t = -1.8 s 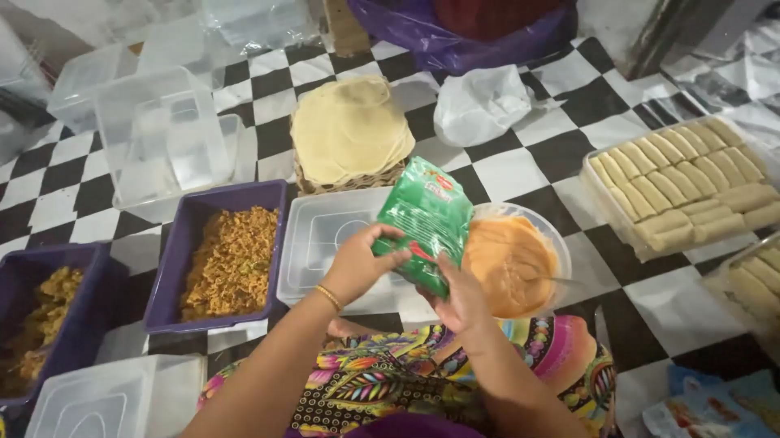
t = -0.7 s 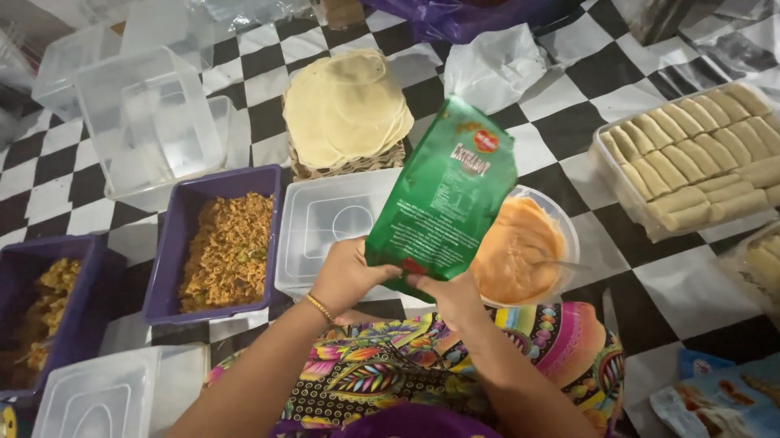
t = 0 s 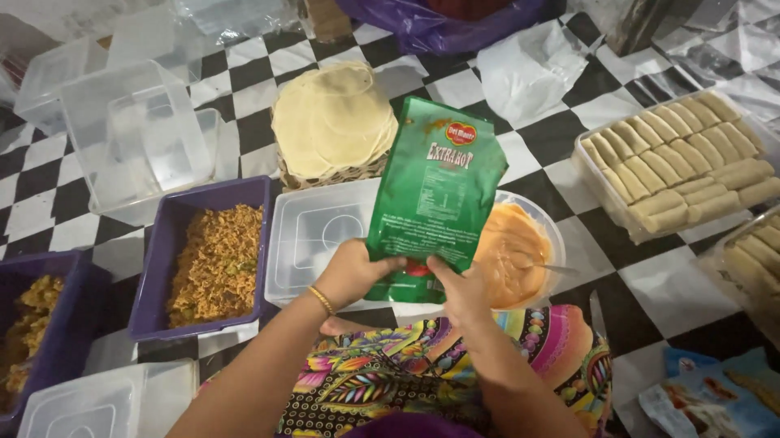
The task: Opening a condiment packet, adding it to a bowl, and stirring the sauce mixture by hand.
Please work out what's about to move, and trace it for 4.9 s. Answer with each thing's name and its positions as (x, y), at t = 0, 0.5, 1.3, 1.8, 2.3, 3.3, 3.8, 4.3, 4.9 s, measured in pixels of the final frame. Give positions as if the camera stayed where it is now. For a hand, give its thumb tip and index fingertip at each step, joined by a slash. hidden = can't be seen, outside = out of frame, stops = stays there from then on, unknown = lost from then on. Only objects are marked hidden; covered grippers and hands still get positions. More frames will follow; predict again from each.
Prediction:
green chili sauce pouch: (434, 201) (423, 218) (416, 238) (415, 247) (408, 249) (413, 267) (404, 273) (410, 284) (412, 288)
left hand: (403, 266)/(393, 265) (385, 270)/(381, 263) (384, 265)/(377, 266) (390, 270)/(387, 254) (387, 251)/(378, 258) (418, 237)/(410, 242) (406, 242)/(395, 247) (420, 258)/(412, 264) (421, 260)/(410, 267)
right hand: (426, 256)/(432, 252) (419, 276)/(426, 255) (416, 272)/(429, 250) (419, 265)/(430, 246) (412, 262)/(420, 246) (431, 246)/(433, 245) (447, 266)/(445, 249) (438, 249)/(438, 256) (460, 245)/(452, 249)

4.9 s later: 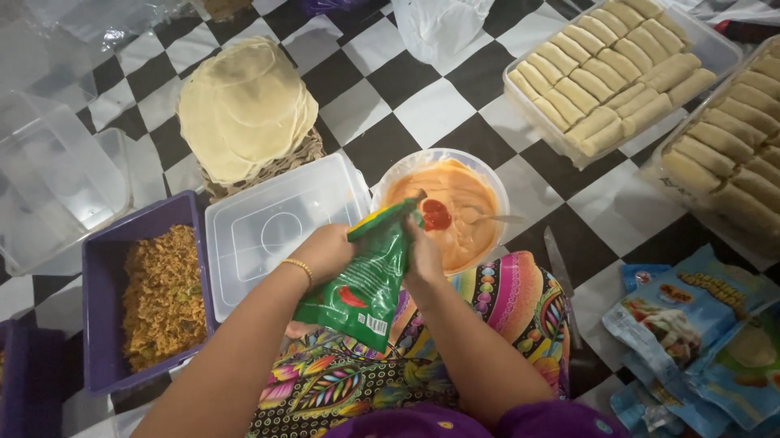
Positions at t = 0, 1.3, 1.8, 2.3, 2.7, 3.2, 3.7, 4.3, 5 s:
green chili sauce pouch: (364, 275) (347, 267) (361, 285) (372, 303) (374, 309) (365, 299) (383, 252) (349, 234) (323, 234)
left hand: (363, 247)/(356, 254) (353, 229)/(337, 222) (354, 236)/(348, 204) (352, 257)/(360, 224) (380, 238)/(372, 224) (403, 223)/(392, 220) (358, 241)/(317, 209) (330, 284)/(326, 276) (345, 289)/(327, 266)
right hand: (405, 218)/(400, 223) (357, 253)/(374, 239) (371, 246)/(389, 238) (373, 259)/(386, 247) (385, 242)/(388, 245) (400, 235)/(399, 245) (443, 207)/(431, 217) (374, 262)/(383, 244) (367, 306)/(337, 284)

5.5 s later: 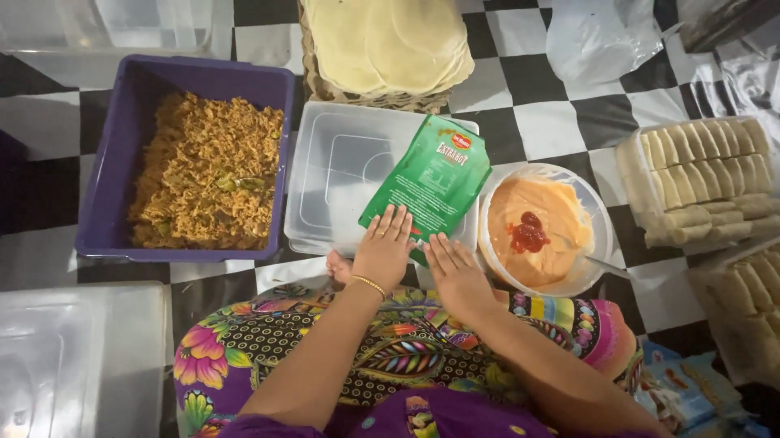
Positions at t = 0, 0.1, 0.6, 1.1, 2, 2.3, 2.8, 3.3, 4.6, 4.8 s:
left hand: (414, 245)/(409, 214) (415, 243)/(409, 216) (412, 238)/(409, 233) (401, 249)/(405, 230) (399, 246)/(404, 232) (398, 246)/(402, 233) (405, 243)/(400, 236) (408, 245)/(401, 235) (415, 239)/(403, 233) (414, 240)/(404, 235)
right hand: (439, 274)/(426, 244) (440, 265)/(430, 233) (420, 257)/(413, 238) (428, 251)/(413, 228) (413, 209)/(390, 186) (405, 220)/(377, 208) (406, 178)/(390, 154) (426, 197)/(410, 171) (437, 239)/(435, 211) (450, 215)/(442, 189)

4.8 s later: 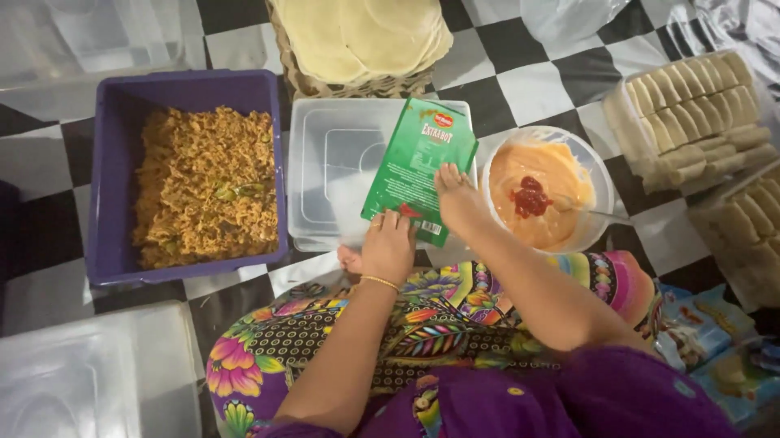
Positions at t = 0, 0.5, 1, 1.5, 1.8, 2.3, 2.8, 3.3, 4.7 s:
green chili sauce pouch: (422, 169) (422, 165) (431, 175) (473, 217) (475, 221) (489, 206) (484, 202) (473, 219) (478, 214)
left hand: (417, 228)/(406, 224) (418, 228)/(408, 219) (407, 180)/(379, 148) (471, 195)/(457, 176) (494, 185)/(479, 180) (513, 150)/(486, 148) (505, 169)/(483, 146) (517, 172)/(500, 166) (533, 151)/(502, 158)
right hand: (448, 197)/(436, 173) (452, 187)/(442, 163) (458, 174)/(487, 141) (478, 201)/(491, 186) (496, 189)/(501, 185) (510, 184)/(507, 184) (508, 178)/(500, 179) (503, 181)/(485, 190) (500, 176)/(488, 186)

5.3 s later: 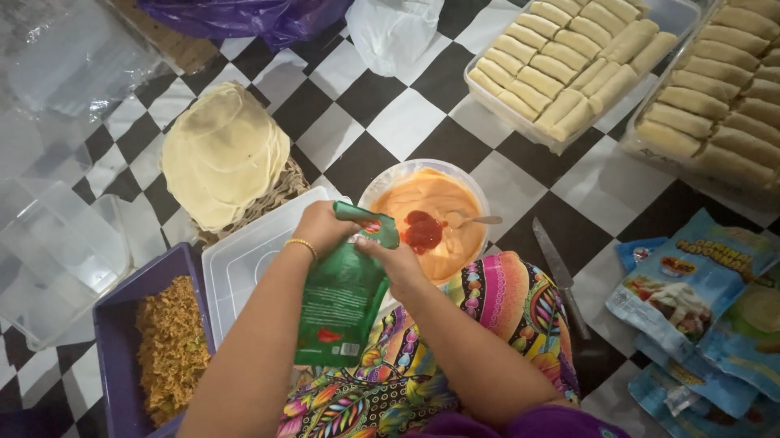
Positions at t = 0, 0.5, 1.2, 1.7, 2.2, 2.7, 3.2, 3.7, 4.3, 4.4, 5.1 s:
green chili sauce pouch: (342, 287) (351, 289) (347, 282) (346, 277) (658, 175) (703, 273) stops
metal spoon: (475, 220) (475, 220) (475, 220) (475, 220) (475, 220) (475, 220) (439, 210) (418, 205) (410, 235) (417, 216) (430, 192)
left hand: (364, 235)/(356, 227) (359, 224)/(357, 224) (351, 214)/(344, 212) (357, 206)/(333, 180) (230, 356)/(240, 332) (214, 347)/(205, 349) (212, 342)/(202, 342) (218, 337)/(211, 337) (224, 338)/(214, 337) (224, 338)/(215, 338) (232, 333)/(221, 335)
right hand: (358, 243)/(370, 239) (378, 230)/(379, 235) (383, 232)/(378, 238) (391, 240)/(389, 239) (712, 196)/(718, 202) (507, 201)/(504, 194) (459, 202)/(470, 202) (446, 197)/(456, 199) (443, 243)/(449, 237) (451, 208)/(461, 206) (461, 182)/(473, 188)

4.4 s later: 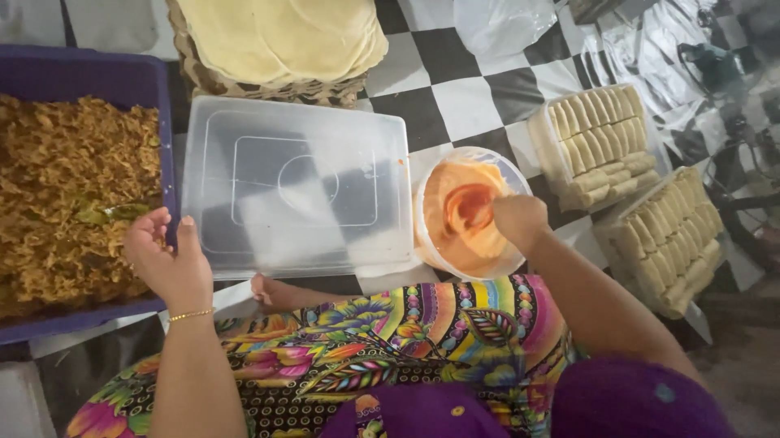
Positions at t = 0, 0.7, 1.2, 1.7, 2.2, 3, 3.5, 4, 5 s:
metal spoon: (486, 212) (500, 197) (470, 216) (472, 225) (493, 195) (478, 226) (480, 214) (509, 214) (494, 211)
left hand: (185, 223)/(164, 215) (192, 219)/(172, 213) (192, 224)/(170, 212) (198, 224)/(179, 213) (199, 224)/(187, 215) (212, 221)/(200, 218) (215, 219)/(204, 216) stops
right hand: (500, 219)/(505, 222) (509, 201)/(515, 212) (483, 213)/(486, 212) (489, 229)/(497, 232) (508, 202)/(516, 208) (488, 250)/(495, 248) (492, 226)/(488, 223) (513, 215)/(521, 219) (501, 215)/(500, 215)

